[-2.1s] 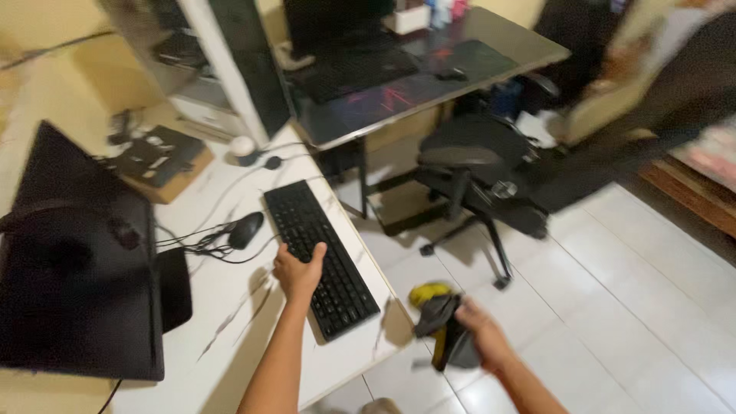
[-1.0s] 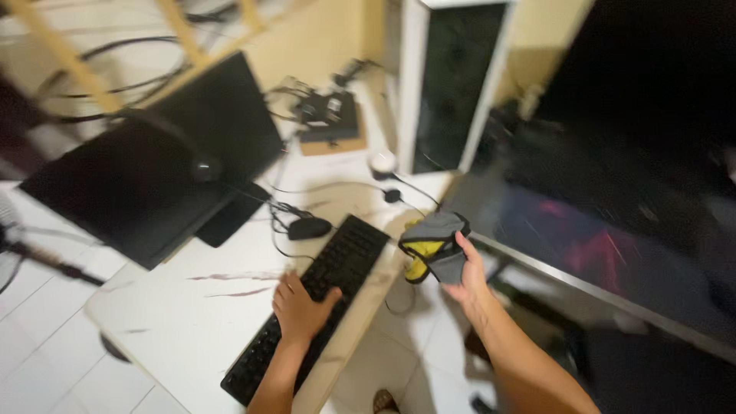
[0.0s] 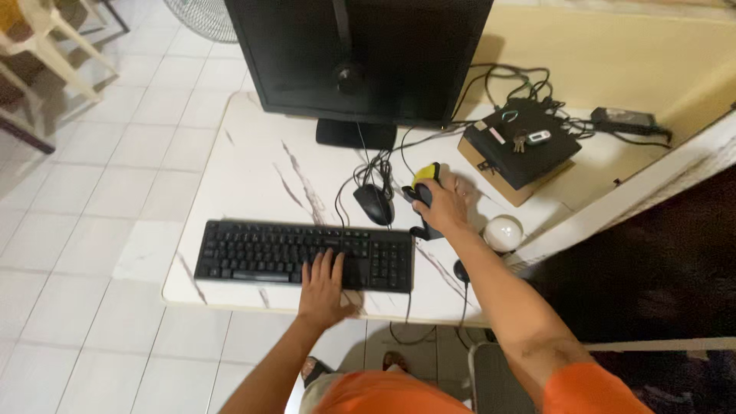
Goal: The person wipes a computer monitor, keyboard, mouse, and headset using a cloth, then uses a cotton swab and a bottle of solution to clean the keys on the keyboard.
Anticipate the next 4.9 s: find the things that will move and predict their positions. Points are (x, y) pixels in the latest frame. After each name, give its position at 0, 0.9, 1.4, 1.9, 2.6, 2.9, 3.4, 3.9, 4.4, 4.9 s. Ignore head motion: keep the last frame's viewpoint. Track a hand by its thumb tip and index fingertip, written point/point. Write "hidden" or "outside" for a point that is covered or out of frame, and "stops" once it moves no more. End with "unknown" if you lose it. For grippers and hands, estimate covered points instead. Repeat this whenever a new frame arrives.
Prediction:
black keyboard: (305, 255) (314, 260) (323, 269) (313, 260) (325, 258) (328, 262) (330, 260) (340, 276) (339, 281) (324, 282)
yellow and gray cloth: (427, 198) (435, 209) (432, 201) (433, 214) (407, 230) (354, 235) (272, 305) (417, 201) (401, 206) (417, 212)
left hand: (354, 310)/(338, 251) (360, 301)/(385, 232) (374, 306)/(376, 237) (332, 297)/(279, 273) (299, 300)/(244, 291) (238, 295)/(208, 278) (221, 266)/(211, 260) (217, 289)/(231, 302) (211, 275)/(244, 275) (215, 262)/(249, 271)
right hand: (409, 201)/(420, 177) (427, 214)/(423, 210) (410, 230)/(409, 224) (428, 247)/(419, 221) (426, 229)/(405, 207) (379, 231)/(347, 198) (290, 297)/(267, 282) (422, 211)/(418, 187) (409, 224)/(411, 198) (404, 234)/(396, 227)

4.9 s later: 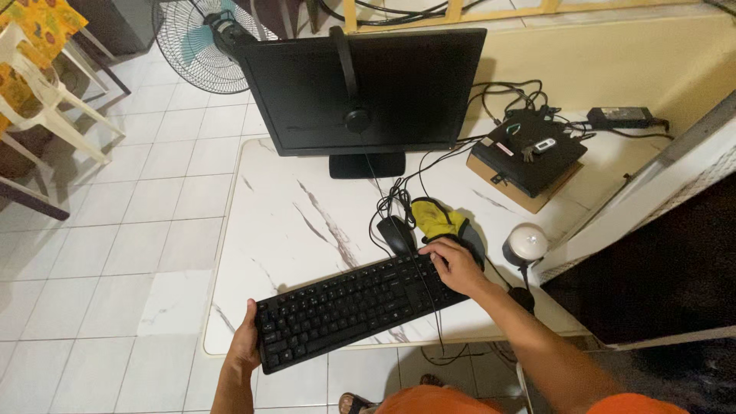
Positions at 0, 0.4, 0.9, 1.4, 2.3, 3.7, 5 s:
black keyboard: (360, 308) (360, 303) (361, 289) (364, 291) (368, 301) stops
yellow and gray cloth: (445, 225) (445, 225) (445, 225) (445, 225) (430, 193) (342, 303) (426, 265)
black wired mouse: (397, 236) (397, 236) (397, 236) (392, 233) (423, 228) (451, 248) (392, 240)
left hand: (251, 301)/(283, 306) (248, 297)/(276, 304) (246, 268)/(269, 278) (363, 333)/(303, 295) (448, 261)/(386, 210) (353, 290)/(337, 277) (430, 284)/(399, 254)
right hand: (437, 251)/(428, 245) (434, 251)/(425, 243) (444, 262)/(428, 248) (396, 238)/(398, 220) (430, 194)/(426, 169) (453, 225)/(438, 233) (435, 238)/(413, 238)

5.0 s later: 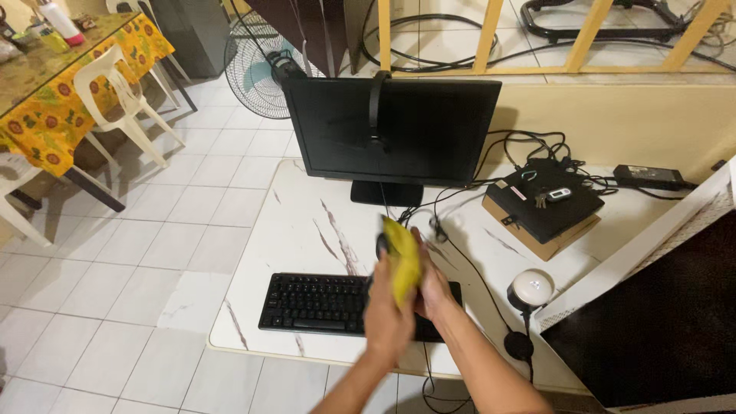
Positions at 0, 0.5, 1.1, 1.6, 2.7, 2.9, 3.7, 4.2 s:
yellow and gray cloth: (400, 262) (396, 279) (401, 323) (424, 296) (430, 249) (405, 266) (416, 254) (401, 251)
black wired mouse: (384, 246) (416, 261) (393, 267) (392, 273) (383, 276) (380, 275) (376, 251) (375, 260)
left hand: (403, 281)/(382, 253) (398, 295)/(384, 268) (368, 257)/(403, 265) (364, 253)/(402, 252) (361, 257)/(392, 263) (359, 256)/(390, 261) (358, 254)/(387, 255) (347, 245)/(381, 242)
right hand: (421, 248)/(405, 249) (429, 237)/(414, 236) (413, 242)/(398, 245) (419, 295)/(425, 259) (398, 253)/(395, 254) (402, 263)/(396, 259) (372, 273)/(364, 267) (395, 256)/(397, 252)

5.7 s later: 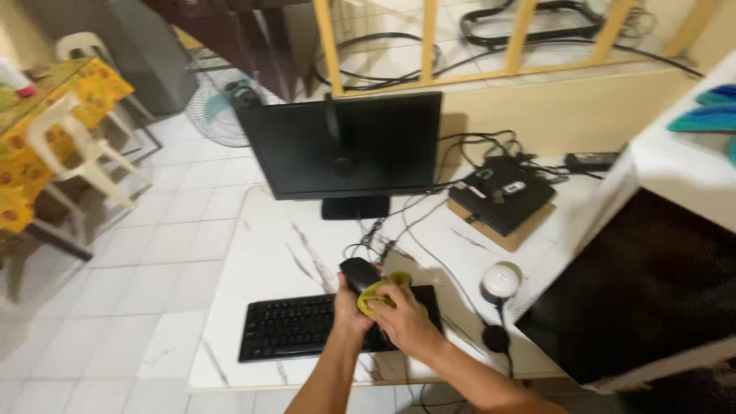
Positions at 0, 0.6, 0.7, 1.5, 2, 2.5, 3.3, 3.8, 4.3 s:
yellow and gray cloth: (383, 294) (479, 185) (479, 188) (466, 218) (327, 274) (313, 218) (370, 203) (350, 205) (284, 165)
black wired mouse: (361, 277) (463, 324) (464, 322) (462, 320) (462, 320) (462, 320) hidden hidden hidden
left hand: (341, 271)/(371, 263) (456, 296)/(453, 296) (458, 301)/(452, 294) (470, 331)/(441, 286) (326, 281)/(321, 253) (290, 263)/(282, 250) (313, 228)/(315, 210) (311, 227)/(320, 212) (256, 191)/(249, 187)
right hand: (378, 313)/(369, 301) (503, 138)/(503, 127) (510, 138)/(507, 128) (472, 191)/(472, 180) (358, 261)/(353, 261) (307, 235)/(314, 211) (355, 209)/(364, 193) (347, 216)/(346, 200) (289, 169)/(290, 157)

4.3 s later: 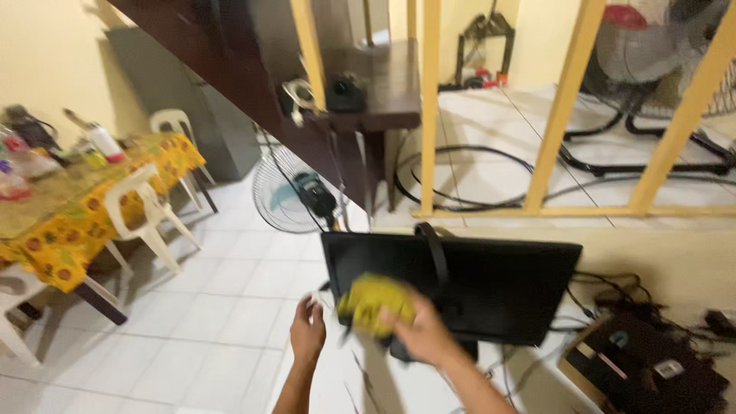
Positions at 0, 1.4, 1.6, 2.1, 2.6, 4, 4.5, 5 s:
yellow and gray cloth: (375, 306) (515, 207) (452, 199) (364, 240) (515, 234) (409, 272) (440, 309) (383, 330)
black headset with microphone: (440, 270) (391, 254) (333, 261) (319, 292) (308, 285) (316, 290) stops
left hand: (319, 307)/(310, 298) (379, 225)/(362, 217) (330, 229)/(317, 213) (327, 245)/(327, 235) (314, 236)/(321, 217) (329, 231)/(330, 221) stops
right hand: (383, 315)/(382, 292) (526, 196)/(524, 178) (445, 196)/(453, 178) (367, 256)/(356, 231) (516, 261)/(516, 223) (395, 290)/(396, 269) (467, 338)/(470, 338) (402, 353)/(402, 348)

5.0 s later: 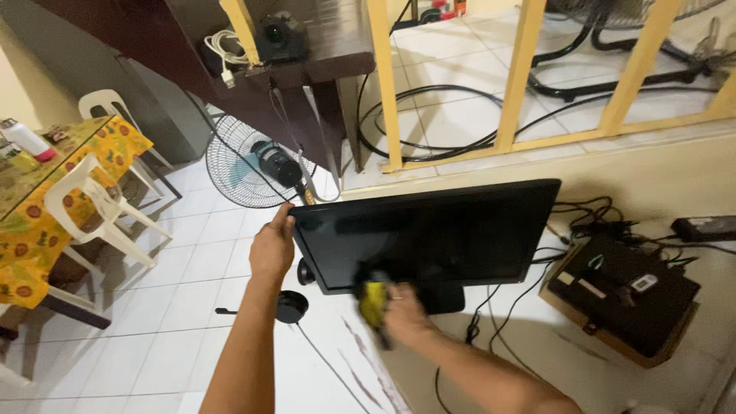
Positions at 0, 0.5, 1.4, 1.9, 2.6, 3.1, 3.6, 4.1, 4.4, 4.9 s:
yellow and gray cloth: (374, 304) (441, 295) (528, 256) (548, 190) (309, 221) (320, 260) (330, 323) (337, 209) (494, 207) (348, 287)
black headset with microphone: (291, 283) (293, 284) (294, 284) (276, 288) (276, 277) (271, 271) (278, 263) (271, 268) (274, 270) (274, 278)
left hand: (290, 217)/(290, 203) (289, 217)/(288, 203) (287, 221)/(282, 205) (271, 210)/(285, 213) (247, 217)/(261, 221) (268, 212)/(272, 216) (283, 201)/(283, 206) (272, 202)/(278, 203) (276, 203)/(283, 206) (273, 209)/(279, 211)
right hand: (395, 323)/(396, 318) (452, 317)/(454, 309) (510, 278)/(545, 252) (538, 213)/(549, 191) (288, 250)/(268, 223) (302, 292)/(290, 274) (341, 325)/(329, 310) (357, 244)/(329, 206) (469, 238)/(485, 189) (346, 300)/(334, 280)

